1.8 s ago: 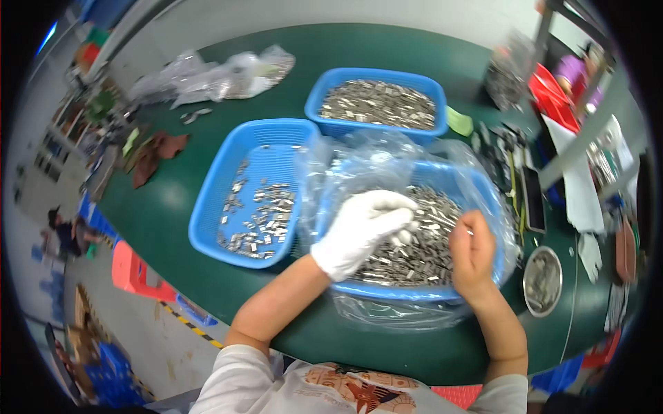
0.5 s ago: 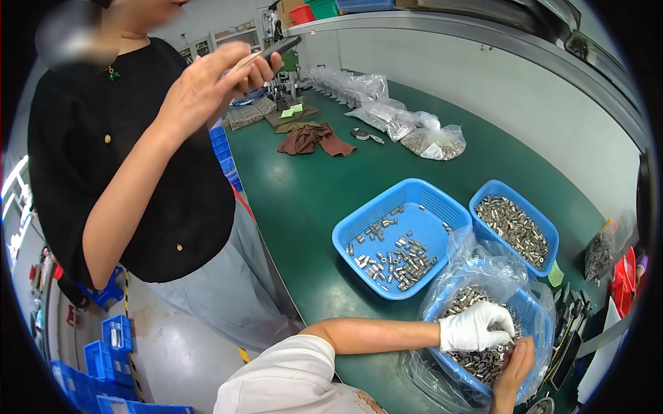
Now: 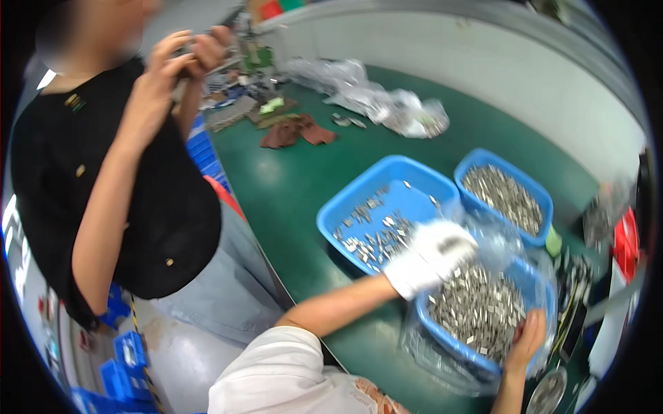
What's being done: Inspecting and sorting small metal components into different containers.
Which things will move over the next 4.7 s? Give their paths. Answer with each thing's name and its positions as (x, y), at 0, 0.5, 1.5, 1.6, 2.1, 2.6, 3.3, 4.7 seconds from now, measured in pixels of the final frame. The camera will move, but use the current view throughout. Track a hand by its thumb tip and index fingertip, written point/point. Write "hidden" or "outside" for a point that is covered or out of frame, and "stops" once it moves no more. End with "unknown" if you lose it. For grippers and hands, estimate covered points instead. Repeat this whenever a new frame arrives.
steel pin gauge: hidden (508, 312) (505, 309) (507, 309) (502, 322) (494, 314) (485, 315) (498, 311)
small metal sleeves: hidden hidden (498, 296) (498, 298) (489, 312) hidden hidden hidden
left hand: (464, 253)/(467, 246) (454, 267)/(461, 262) (500, 294)/(495, 302) (499, 299)/(493, 306) (491, 312)/(485, 313) (493, 301)/(489, 308) (489, 298)/(497, 287) (485, 290)/(492, 276)
right hand: (535, 313)/(524, 326) (523, 318)/(514, 328) (513, 316)/(510, 322) (515, 316)/(512, 323) (506, 321)/(505, 328) (496, 317)/(497, 321) (482, 321)/(495, 321) (504, 317)/(504, 318)

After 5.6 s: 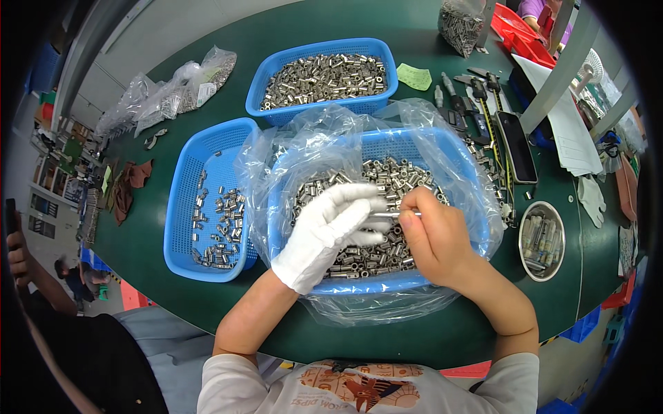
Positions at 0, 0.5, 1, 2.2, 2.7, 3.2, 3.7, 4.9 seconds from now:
steel pin gauge: (394, 214) (394, 220) (381, 219) (399, 200) (401, 198) (399, 207) (397, 218) (383, 212)
left hand: (363, 201)/(371, 195) (368, 213)/(369, 236) (384, 220)/(386, 220) (368, 232)/(369, 219) (358, 196)/(366, 195) (365, 204)/(371, 200) (376, 213)/(382, 211) (352, 211)/(357, 204)
right hand: (401, 219)/(405, 214) (395, 224)/(402, 213) (395, 216)/(398, 218) (423, 193)/(418, 206) (420, 198)/(420, 206) (406, 210)/(412, 210) (390, 224)/(406, 218) (388, 224)/(394, 210)

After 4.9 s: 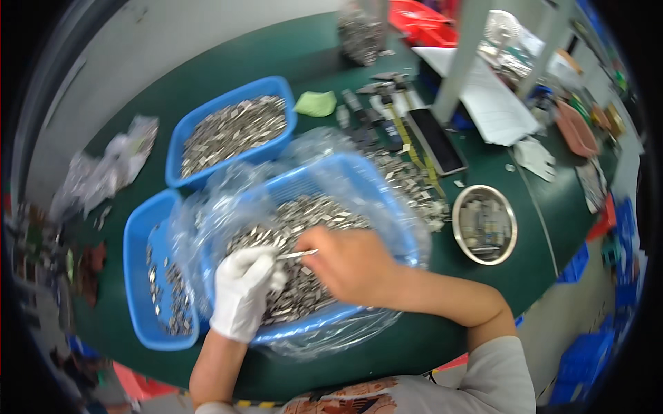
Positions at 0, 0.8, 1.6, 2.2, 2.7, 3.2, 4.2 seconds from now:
steel pin gauge: (297, 255) (298, 254) (333, 200) hidden hidden (309, 246) hidden
left hand: (268, 262)/(274, 253) (305, 268)/(297, 248) (228, 259)/(224, 254) (317, 259)/(301, 238) (283, 232)/(295, 228) (271, 247)/(289, 241) (318, 215)/(325, 218)
right hand: (306, 264)/(308, 250) (307, 258)/(311, 246) (349, 192)/(358, 208) (345, 205)/(357, 211) (334, 225)/(337, 223) (320, 250)/(323, 240) (333, 213)/(339, 199)

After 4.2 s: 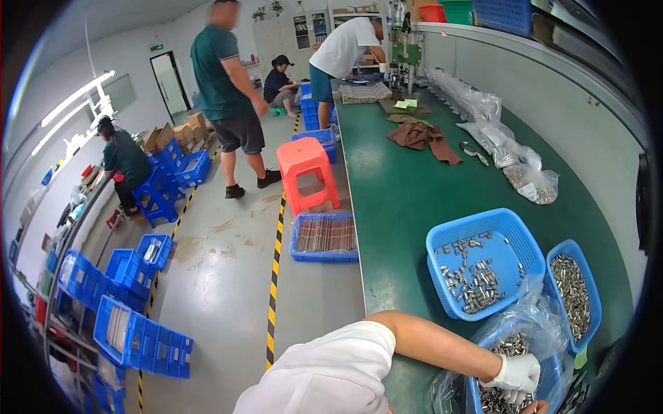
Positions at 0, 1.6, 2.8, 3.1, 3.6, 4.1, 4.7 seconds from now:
small metal sleeves: hidden hidden hidden hidden (535, 388) (526, 375) (524, 379)
left hand: (528, 392)/(523, 396) (528, 387)/(514, 392) (532, 374)/(524, 376) (494, 396)/(505, 396) (532, 392)/(534, 383) (526, 394)/(533, 387) (528, 391)/(537, 388)
right hand: (535, 404)/(536, 403) (530, 408)/(525, 410) (532, 405)/(536, 404) (536, 408)/(538, 406) (534, 408)/(537, 407) (528, 406)/(532, 402) (526, 406)/(521, 404)

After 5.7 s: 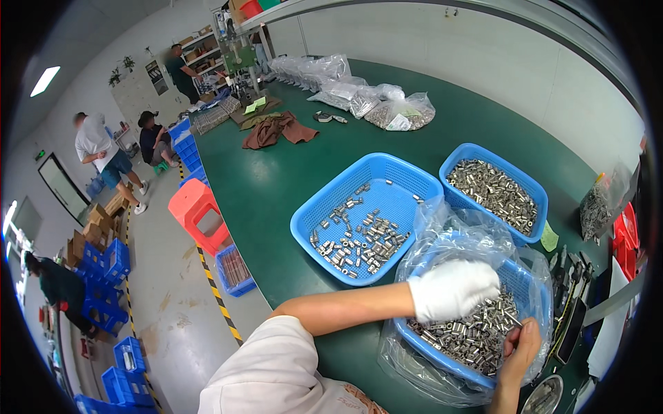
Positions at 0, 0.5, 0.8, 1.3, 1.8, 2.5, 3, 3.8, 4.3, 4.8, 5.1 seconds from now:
steel pin gauge: (515, 322) (508, 320) (511, 320) (521, 313) (514, 313) (497, 320) (506, 318) (499, 310) hidden hidden hidden
small metal sleeves: (411, 238) (376, 207) hidden hidden hidden hidden hidden hidden hidden hidden hidden
left hand: (494, 296)/(491, 290) (374, 181)/(393, 192) (374, 176)/(388, 183) (488, 329)/(496, 315) (459, 335)/(469, 326) (490, 299)/(488, 298) (490, 301)/(496, 301) (484, 295)/(483, 290) (486, 299)/(480, 292) (484, 282)/(491, 273) (490, 287)/(489, 287)
right hand: (532, 319)/(515, 333) (524, 322)/(509, 336) (527, 326)/(512, 335) (528, 324)/(516, 325) (517, 326)/(509, 328) (496, 325)/(498, 329) (508, 322)/(503, 325) (503, 318)/(505, 315) (476, 317)/(487, 316) (505, 326)/(512, 316) (471, 338)/(473, 325)

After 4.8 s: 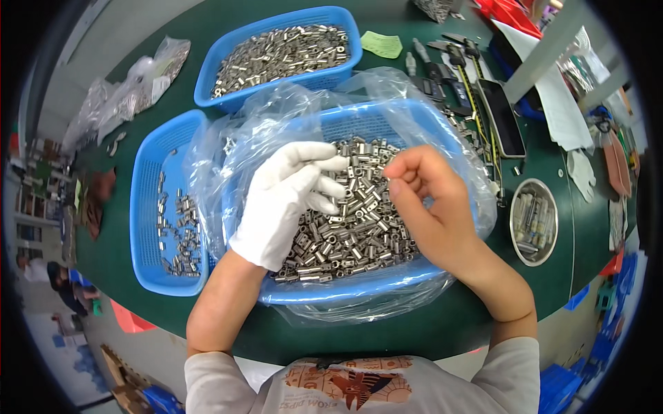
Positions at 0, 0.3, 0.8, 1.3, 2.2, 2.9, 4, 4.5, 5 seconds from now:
steel pin gauge: hidden hidden (348, 200) (364, 181) hidden (375, 212) hidden hidden hidden
left hand: (315, 169)/(322, 147) (328, 168)/(333, 163) (336, 216)/(349, 182) (359, 196)/(361, 162) (337, 209)/(343, 199) (365, 224)/(366, 209) (383, 190)/(380, 171) (359, 193)/(356, 182) (361, 183)/(358, 175)
right hand: (395, 193)/(394, 176) (369, 230)/(356, 216) (363, 215)/(357, 198) (382, 172)/(371, 167) (395, 243)/(374, 209) (389, 217)/(381, 206) unknown

